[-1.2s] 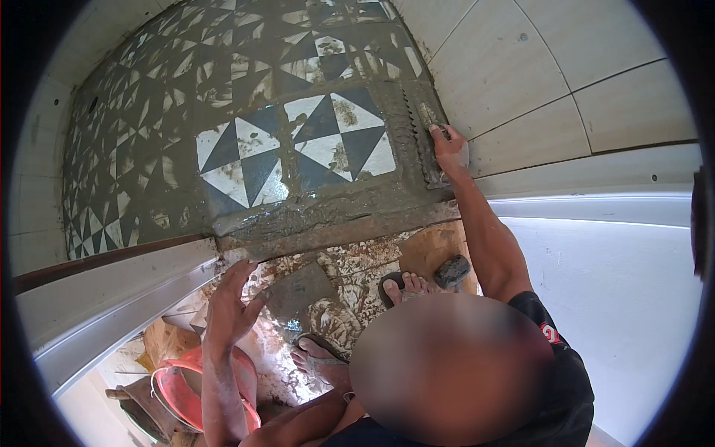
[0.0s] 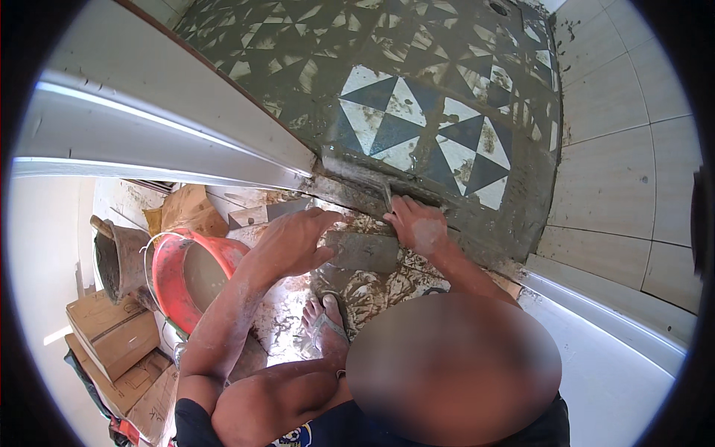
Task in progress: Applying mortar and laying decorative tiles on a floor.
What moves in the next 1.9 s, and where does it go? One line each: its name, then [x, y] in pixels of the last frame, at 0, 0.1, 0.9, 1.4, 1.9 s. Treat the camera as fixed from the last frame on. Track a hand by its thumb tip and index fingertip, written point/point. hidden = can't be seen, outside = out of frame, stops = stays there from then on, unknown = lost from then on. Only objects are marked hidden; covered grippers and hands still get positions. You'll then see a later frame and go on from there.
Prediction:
notched metal trowel: [389, 188] [388, 191] [462, 211] [413, 203] [419, 191]
right hand: [387, 218]/[396, 205] [387, 218]/[397, 208] [456, 229]/[465, 218] [413, 230]/[420, 218] [416, 212]/[423, 204]

